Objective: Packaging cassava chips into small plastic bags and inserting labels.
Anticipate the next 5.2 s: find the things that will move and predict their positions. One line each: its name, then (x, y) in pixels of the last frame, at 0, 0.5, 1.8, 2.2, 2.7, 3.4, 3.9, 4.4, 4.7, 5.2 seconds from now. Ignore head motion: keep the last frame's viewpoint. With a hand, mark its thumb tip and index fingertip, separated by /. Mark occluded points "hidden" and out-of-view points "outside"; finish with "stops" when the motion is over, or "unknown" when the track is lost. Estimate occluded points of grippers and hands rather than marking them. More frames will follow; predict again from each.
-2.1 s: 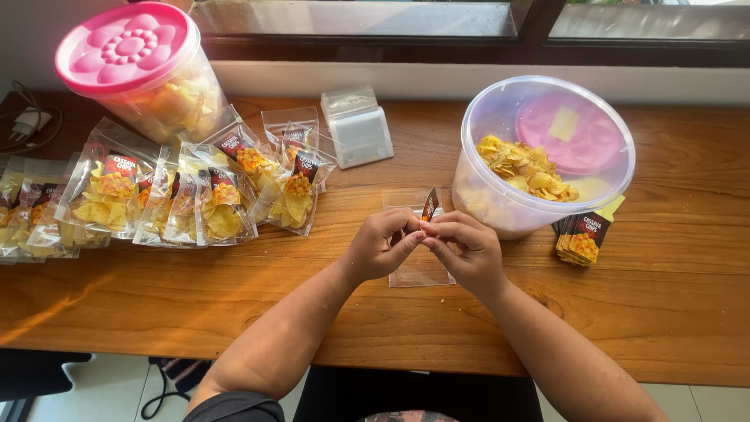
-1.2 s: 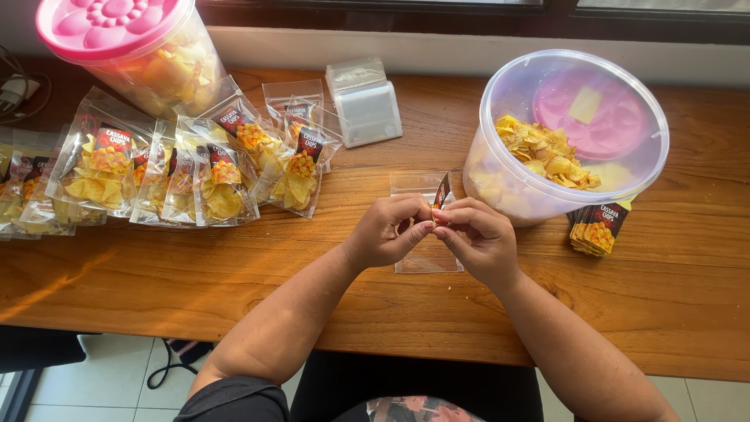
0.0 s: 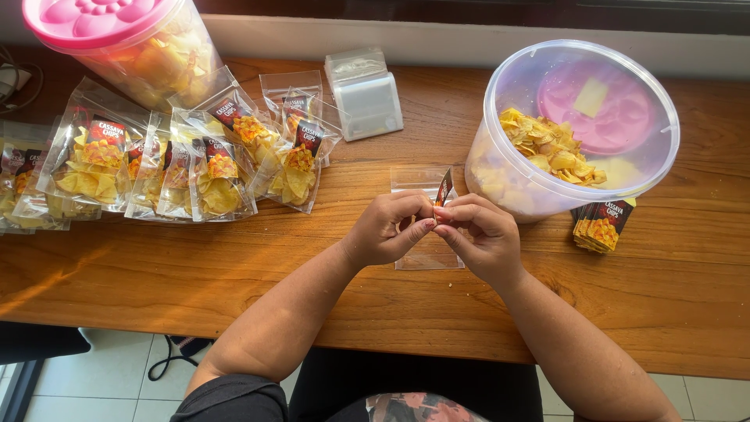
cassava chips sticker label: (444, 191) (443, 192) (443, 192) (443, 192) (443, 193) (443, 192) (443, 192) (430, 199) stops

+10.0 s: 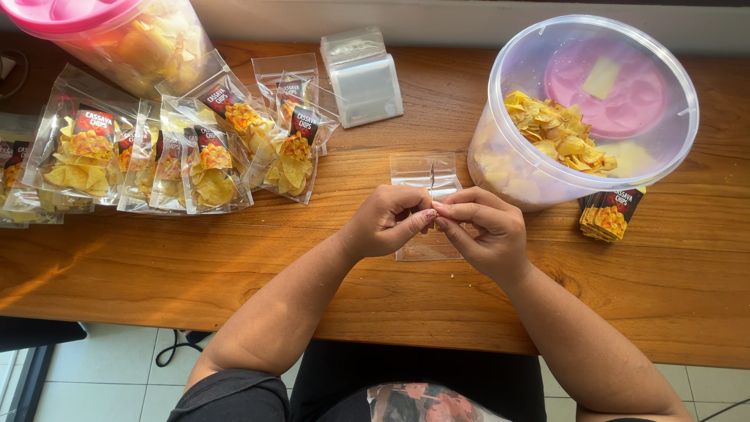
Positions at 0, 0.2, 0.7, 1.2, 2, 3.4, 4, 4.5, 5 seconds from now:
yellow sticker backing paper: hidden hidden hidden hidden hidden (418, 173) (357, 139) (463, 180) (472, 149)
left hand: (432, 209)/(430, 227) (432, 210)/(430, 227) (433, 209)/(430, 227) (433, 209)/(429, 228) (433, 208)/(430, 224) (432, 210)/(423, 221) (338, 152)/(350, 165) (432, 211)/(428, 214) (422, 192)/(419, 190)
right hand: (437, 216)/(436, 208) (436, 216)/(435, 208) (436, 216)/(436, 210) (436, 217)/(435, 210) (438, 217)/(437, 210) (435, 206)/(437, 203) (460, 185)/(454, 188) (442, 207)/(439, 199) (442, 206)/(445, 170)

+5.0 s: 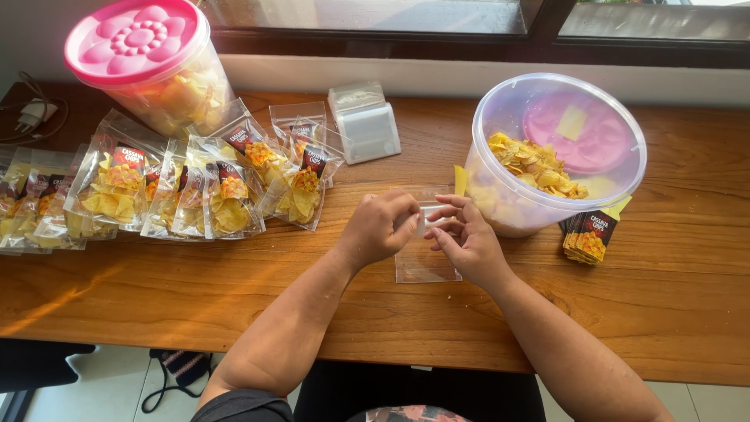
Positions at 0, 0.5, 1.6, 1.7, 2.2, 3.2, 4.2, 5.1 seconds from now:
cassava chips sticker label: (420, 209) (401, 188) (386, 168) (384, 169) (391, 198) (439, 216) (426, 224) (421, 230)
yellow sticker backing paper: (461, 181) (432, 171) (429, 164) (425, 163) (676, 237) (625, 208) stops
left hand: (418, 218)/(415, 218) (412, 204)/(406, 168) (395, 192)/(379, 156) (393, 192)/(378, 157) (391, 201)/(386, 192) (434, 242)/(403, 205) (415, 251)/(411, 201) (415, 252)/(410, 200)
right hand: (436, 232)/(438, 200) (429, 238)/(427, 213) (418, 186)/(421, 182) (417, 185)/(421, 182) (674, 242)/(689, 240) (448, 221)/(449, 220) (443, 236)/(440, 231) (437, 240)/(433, 238)

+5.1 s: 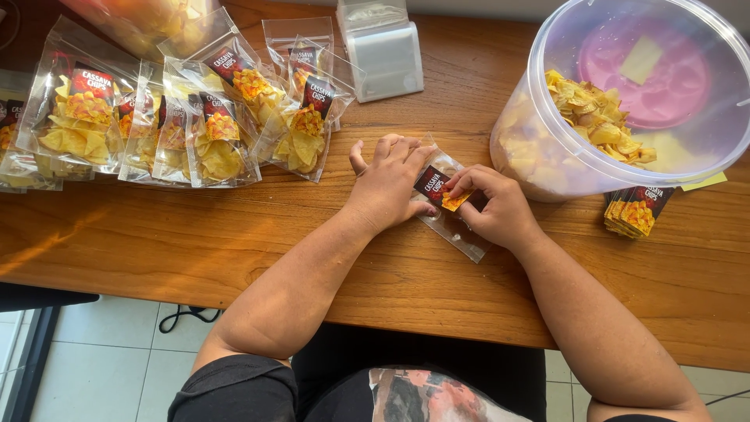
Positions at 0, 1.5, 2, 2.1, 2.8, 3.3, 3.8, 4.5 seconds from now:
cassava chips sticker label: (442, 189) (444, 192) (445, 195) (445, 194) (444, 193) (446, 190) (442, 204) (409, 161)
clear plastic zip bag: (450, 206) (452, 203) (453, 204) (453, 204) (447, 199) (446, 198) (439, 220) (399, 156)
left hand: (432, 213)/(431, 151) (433, 213)/(428, 174) (433, 213)/(428, 174) (433, 213)/(429, 175) (422, 183)/(429, 153) (423, 181)/(428, 153) (427, 165)/(437, 168) (465, 190)/(437, 193)
right hand: (460, 202)/(455, 200) (461, 203)/(455, 201) (468, 199)/(463, 206) (468, 200)/(465, 207) (455, 208)/(451, 199) (453, 242)/(434, 237) (462, 185)/(461, 158) (463, 191)/(470, 195)

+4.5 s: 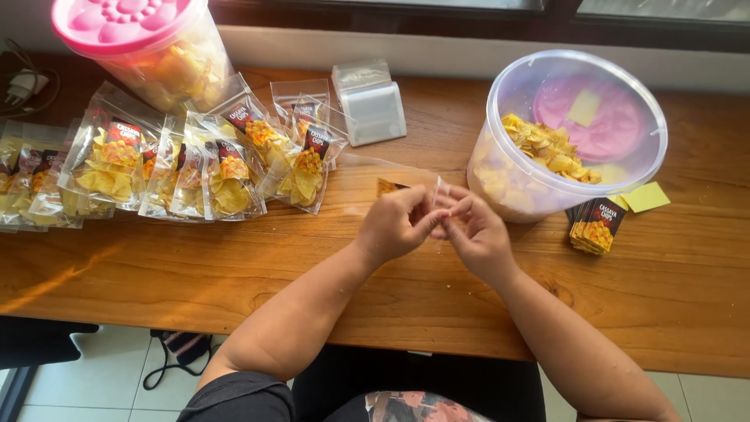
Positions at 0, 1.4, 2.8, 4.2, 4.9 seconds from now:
cassava chips sticker label: (396, 191) (407, 192) (419, 188) (412, 187) (411, 196)
clear plastic zip bag: (388, 188) (399, 186) (411, 177) (402, 177) (398, 188)
left hand: (444, 213)/(421, 217) (449, 211)/(436, 226) (437, 215)/(426, 224) (429, 212)/(422, 218) (424, 216)/(416, 222)
right hand: (444, 215)/(450, 219) (438, 227)/(447, 211) (438, 220)/(447, 230) (429, 219)/(440, 228) (430, 223)/(441, 237)

